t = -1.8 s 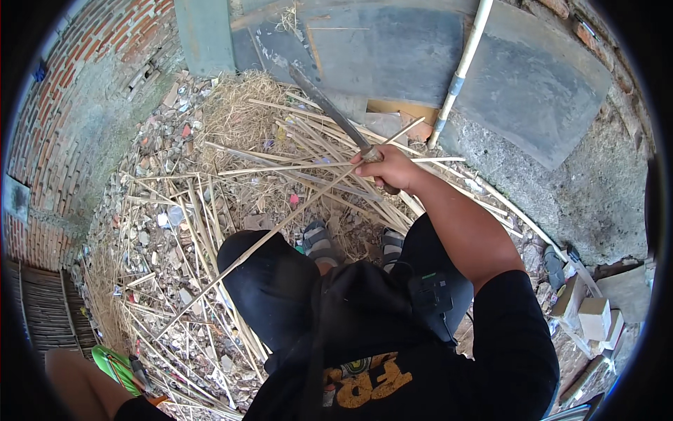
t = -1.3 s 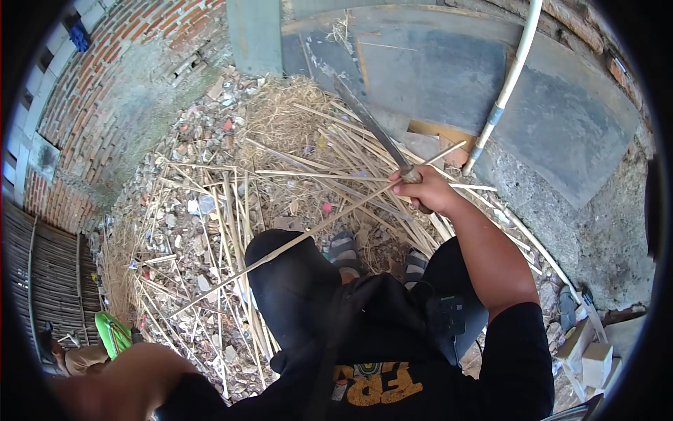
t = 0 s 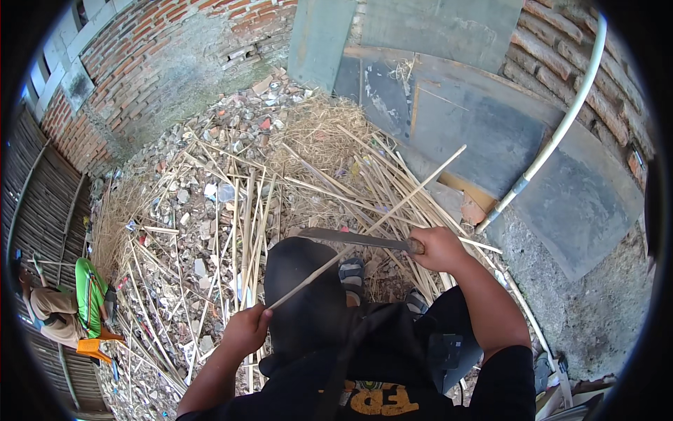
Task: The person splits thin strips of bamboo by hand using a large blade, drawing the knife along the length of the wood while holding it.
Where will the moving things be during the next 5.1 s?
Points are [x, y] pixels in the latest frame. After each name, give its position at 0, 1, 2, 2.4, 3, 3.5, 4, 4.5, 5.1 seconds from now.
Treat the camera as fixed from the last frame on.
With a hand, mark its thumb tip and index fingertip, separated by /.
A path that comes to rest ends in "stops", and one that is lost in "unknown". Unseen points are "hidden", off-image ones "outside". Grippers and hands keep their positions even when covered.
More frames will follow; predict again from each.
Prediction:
large knife with wooden handle: [363, 240] [361, 218] [350, 235] [358, 225] [378, 207] [350, 230] [380, 208] [399, 195] [353, 233]
right hand: [408, 253]/[415, 242] [405, 245]/[405, 239] [410, 245]/[407, 237] [402, 247]/[402, 238] [419, 234]/[416, 227] [407, 244]/[403, 235] [416, 241]/[413, 232] [430, 227]/[429, 218] [410, 243]/[406, 236]

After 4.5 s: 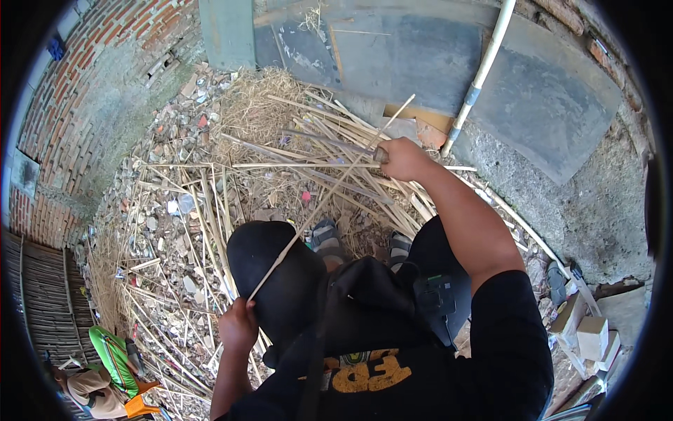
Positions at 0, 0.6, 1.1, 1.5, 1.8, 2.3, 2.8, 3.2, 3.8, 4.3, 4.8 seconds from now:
large knife with wooden handle: [339, 144] [304, 199] [341, 138] [342, 136] [341, 130] [318, 141] [294, 201] [302, 180] [295, 186] [296, 183] [304, 172]
long thin bamboo strip: [325, 200] [321, 194] [316, 186] [315, 188] [315, 183] [316, 177] [315, 176] [319, 182] [306, 177] [309, 177] [320, 194]
right hand: [382, 167]/[379, 157] [365, 190]/[359, 184] [379, 166]/[374, 161] [378, 171]/[375, 162] [378, 158]/[381, 147] [367, 170]/[368, 154] [353, 201]/[350, 185] [353, 193]/[352, 181] [353, 193]/[350, 179] [352, 198]/[352, 186] [358, 186]/[358, 176]

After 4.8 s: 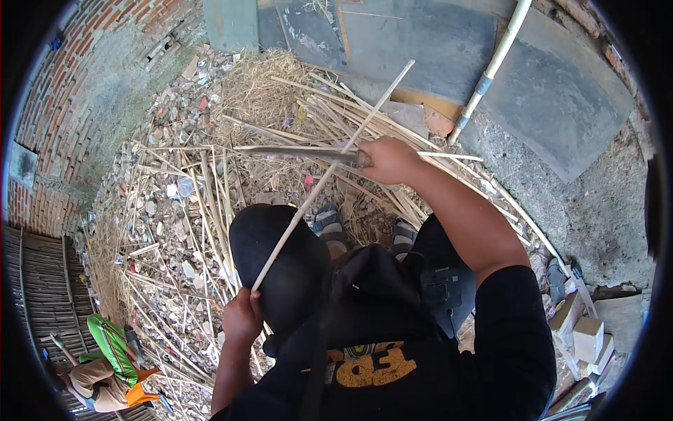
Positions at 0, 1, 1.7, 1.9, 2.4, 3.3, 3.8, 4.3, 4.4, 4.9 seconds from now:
large knife with wooden handle: [310, 154] [316, 136] [343, 126] [301, 164] [325, 146] [342, 124] [311, 149] [306, 165] [317, 139] [323, 140]
long thin bamboo strip: [326, 177] [325, 165] [328, 166] [325, 164] [326, 167] [328, 166] [323, 164] [318, 160] [315, 164] [325, 170]
right hand: [367, 170]/[366, 160] [368, 159]/[369, 146] [377, 158]/[376, 147] [365, 168]/[362, 156] [369, 171]/[367, 159] [377, 152]/[377, 140] [370, 164]/[367, 152] [367, 174]/[366, 161] [371, 162]/[370, 150] [367, 168]/[364, 155]

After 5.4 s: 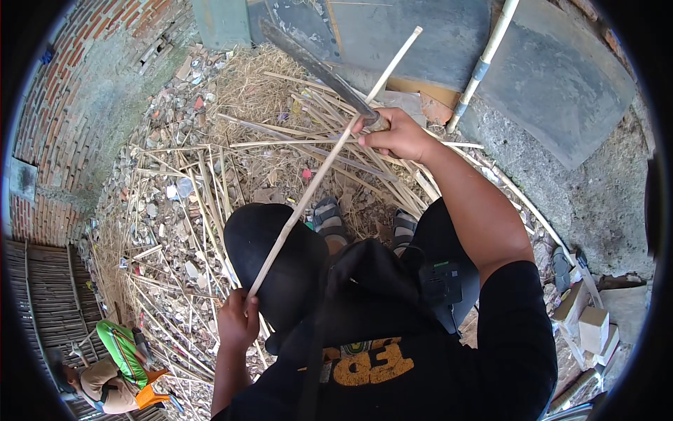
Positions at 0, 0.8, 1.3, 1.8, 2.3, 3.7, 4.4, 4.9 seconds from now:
large knife with wooden handle: [328, 76] [294, 188] [307, 127] [297, 163] [298, 156] [315, 133] [321, 129] [325, 107]
long thin bamboo strip: [327, 163] [317, 167] [307, 160] [311, 170] [320, 162] [325, 165] [324, 162] [320, 160]
left hand: [252, 296]/[247, 297] [255, 286]/[250, 296] [254, 281]/[251, 291] stops
right hand: [362, 141]/[358, 133] [355, 181]/[354, 169] [359, 159]/[358, 149] [361, 170]/[359, 160] [354, 173]/[352, 159] [364, 157]/[364, 146] [373, 148]/[371, 137] [378, 136]/[373, 128]

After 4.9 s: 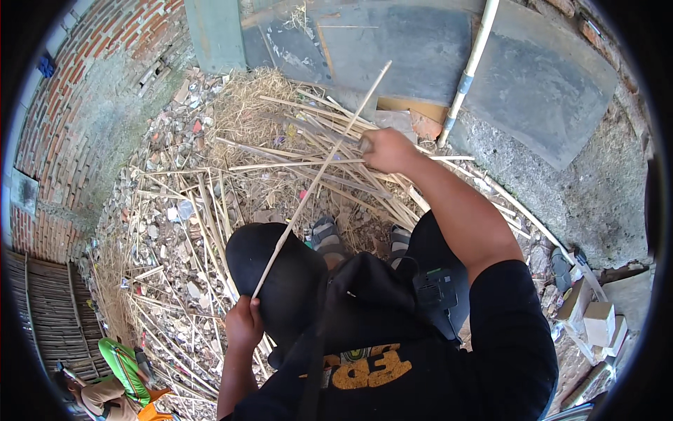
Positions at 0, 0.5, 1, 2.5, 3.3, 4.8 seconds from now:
large knife with wooden handle: [319, 131] [290, 200] [320, 149] [302, 174] [303, 182] [294, 197]
right hand: [369, 156]/[364, 148] [351, 187]/[345, 179] [370, 173]/[364, 165] [360, 177]/[354, 166] [356, 184]/[352, 173] [358, 188]/[352, 178]

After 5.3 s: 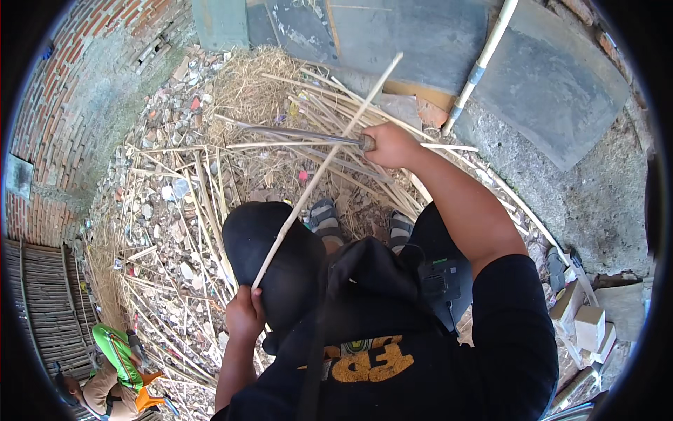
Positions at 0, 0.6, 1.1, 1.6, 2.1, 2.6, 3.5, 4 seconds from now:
large knife with wooden handle: [310, 135] [294, 172] [332, 113] [310, 125] [301, 156] [322, 129] [359, 62] [373, 48]
long thin bamboo strip: [321, 171] [318, 166] [322, 166] [321, 165] [321, 162] [320, 156] [323, 162] [331, 172]
left hand: [257, 289]/[251, 297] [253, 291]/[250, 300] [254, 287]/[250, 296] [254, 290]/[250, 299] [255, 292]/[251, 301] [254, 293]/[249, 300] [249, 299]/[244, 304] [238, 313]/[235, 317]
right hand: [367, 157]/[365, 145] [359, 163]/[353, 152] [376, 144]/[374, 137] [374, 144]/[373, 134] [369, 150]/[365, 143] [389, 136]/[383, 124] [387, 114]/[390, 101] [383, 111]/[385, 105]

